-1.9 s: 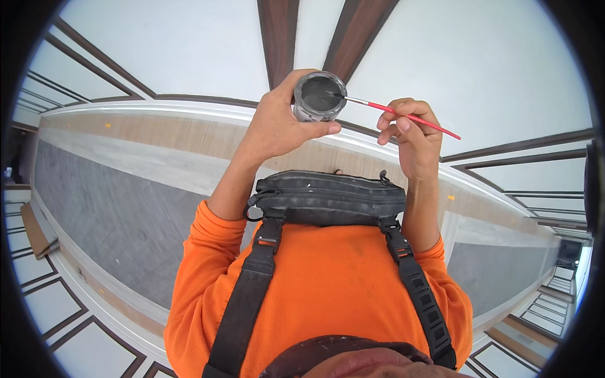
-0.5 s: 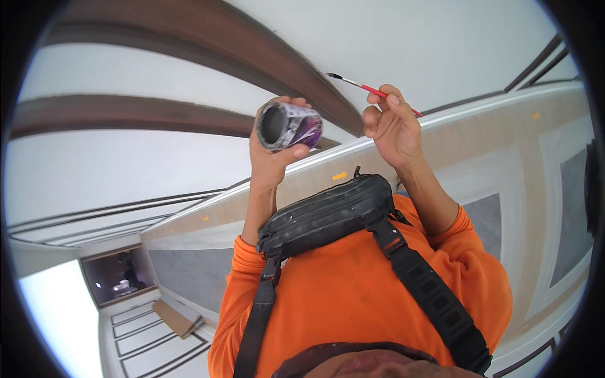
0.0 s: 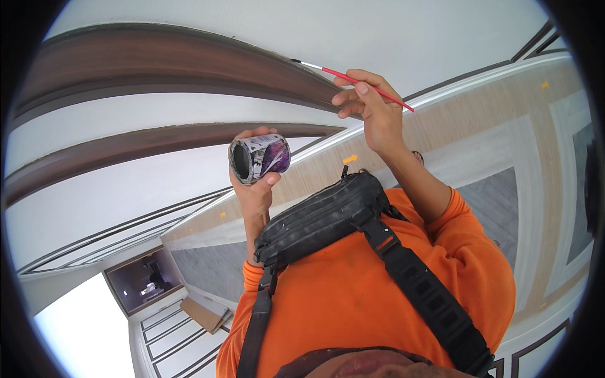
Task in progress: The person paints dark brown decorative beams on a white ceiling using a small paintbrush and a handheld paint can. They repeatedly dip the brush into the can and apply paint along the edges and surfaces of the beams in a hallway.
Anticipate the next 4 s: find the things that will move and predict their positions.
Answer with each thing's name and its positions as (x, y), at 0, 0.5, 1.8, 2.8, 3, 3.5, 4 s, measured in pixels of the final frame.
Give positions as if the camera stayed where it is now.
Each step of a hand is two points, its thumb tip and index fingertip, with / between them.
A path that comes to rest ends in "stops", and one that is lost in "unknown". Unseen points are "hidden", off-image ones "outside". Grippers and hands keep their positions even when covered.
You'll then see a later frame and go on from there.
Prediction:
small paint can with purple label: (259, 158) (264, 155) hidden (276, 157) (276, 157) (281, 153) (286, 150)
thin red-handled paintbrush: (354, 81) (351, 77) (354, 73) (357, 72) (360, 73) (355, 67) (363, 67)
right hand: (360, 84)/(347, 73) (355, 79)/(344, 70) (356, 73)/(345, 66) (357, 71)/(347, 66) (359, 70)/(349, 66) (356, 65)/(345, 62) (361, 69)/(352, 63)

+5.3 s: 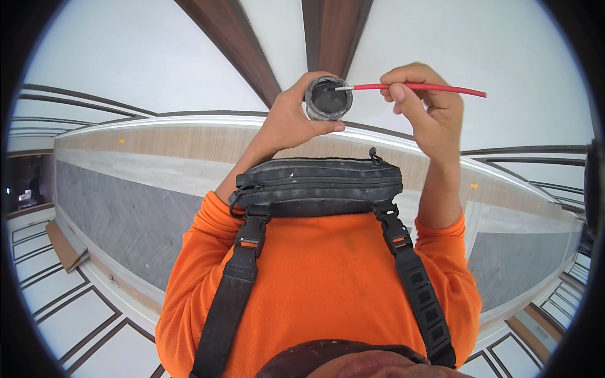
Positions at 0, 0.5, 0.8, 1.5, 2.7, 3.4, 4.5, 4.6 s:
small paint can with purple label: (328, 98) (329, 94) (332, 91) (333, 90) (306, 107) (308, 108) hidden hidden
thin red-handled paintbrush: (410, 86) (387, 103) (382, 101) (381, 99) (383, 84) (384, 82) stops
left hand: (343, 129)/(334, 82) (346, 123)/(334, 80) (349, 118)/(336, 77) (349, 118)/(337, 77) (321, 131)/(310, 89) (324, 132)/(312, 90) unknown
right hand: (393, 86)/(386, 81) (399, 104)/(389, 99) (395, 99)/(382, 99) (396, 100)/(383, 96) (391, 89)/(384, 80) (391, 87)/(384, 79) (393, 85)/(385, 80) (396, 85)/(389, 79)

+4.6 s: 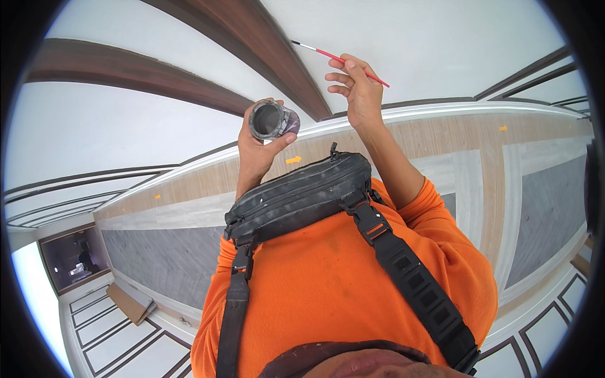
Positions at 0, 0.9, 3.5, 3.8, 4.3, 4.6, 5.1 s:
thin red-handled paintbrush: (341, 60) (340, 61) (342, 66) (342, 67) (344, 65) (340, 66) (361, 59)
right hand: (349, 61)/(343, 57) (345, 60)/(339, 57) (344, 65)/(340, 60) (345, 66)/(341, 62) (345, 64)/(342, 60) (344, 65)/(341, 61) (363, 58)/(359, 53)

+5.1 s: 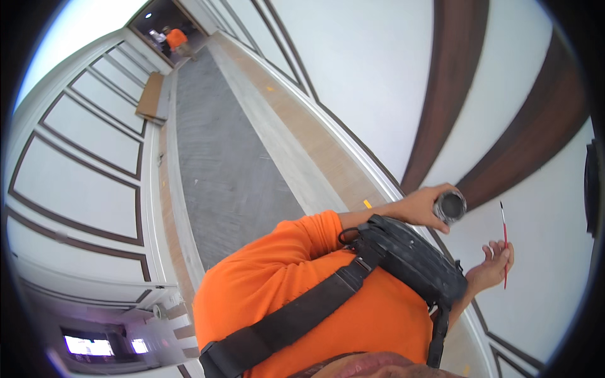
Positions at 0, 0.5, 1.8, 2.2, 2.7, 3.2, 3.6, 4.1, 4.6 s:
small paint can with purple label: (450, 206) (441, 198) (442, 182) (441, 183) (443, 186) stops
thin red-handled paintbrush: (505, 244) (495, 235) (486, 231) stops
left hand: (444, 231)/(458, 194) (438, 222)/(452, 189) (438, 201)/(456, 172) (439, 200)/(453, 173) (442, 204)/(455, 176) (442, 206)/(455, 177) (439, 208)/(455, 177) (439, 205)/(452, 178) (439, 207)/(450, 179)
right hand: (507, 246)/(507, 239) (495, 242)/(498, 233) (489, 235)/(487, 227) stops

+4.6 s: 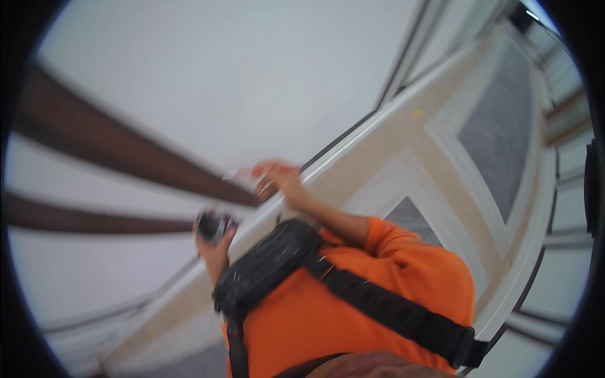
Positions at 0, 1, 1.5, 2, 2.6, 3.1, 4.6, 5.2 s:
small paint can with purple label: (216, 225) (212, 238) (213, 243) (212, 241) (220, 235) (223, 233) (214, 220) (223, 213)
thin red-handled paintbrush: (260, 172) (266, 158) (264, 169) (256, 168) (222, 206) (220, 211) (237, 183) (252, 182)
left hand: (232, 229)/(207, 212) (233, 242)/(205, 225) (233, 246)/(204, 229) (233, 246)/(203, 227) (243, 239)/(213, 223) (245, 237)/(216, 222) (237, 224)/(208, 209) (245, 220)/(217, 201)
right hand: (264, 171)/(257, 169) (274, 158)/(265, 154) (271, 167)/(262, 165) (262, 167)/(254, 166) (220, 214)/(216, 215) (219, 221)/(216, 219) (240, 171)/(239, 182) (260, 173)/(257, 183)

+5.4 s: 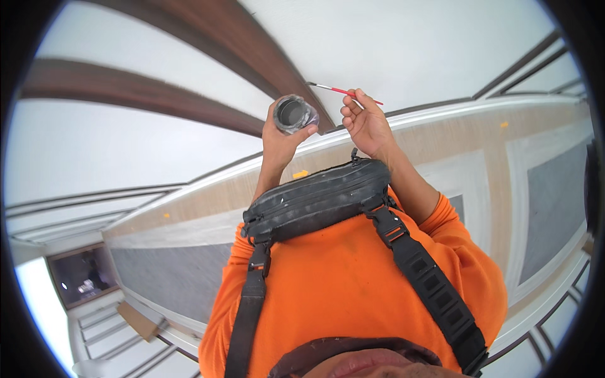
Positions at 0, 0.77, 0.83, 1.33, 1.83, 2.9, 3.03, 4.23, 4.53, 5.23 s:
small paint can with purple label: (295, 114) (285, 129) (285, 129) (285, 131) (284, 132) (285, 132) (285, 132) (287, 131) (287, 131) hidden
thin red-handled paintbrush: (346, 93) (338, 78) (338, 80) (340, 80) (339, 78) (342, 82) (345, 84) (348, 78) (349, 83) (345, 73)
left hand: (316, 127)/(293, 99) (304, 141)/(280, 113) unknown
right hand: (359, 91)/(351, 94) (348, 79)/(340, 79) (347, 79)/(340, 80) (348, 80)/(342, 80) (348, 79)/(342, 78) (348, 82)/(344, 80) (350, 84)/(347, 82) (351, 76)/(349, 77) (353, 80)/(350, 81) (349, 70)/(347, 70)

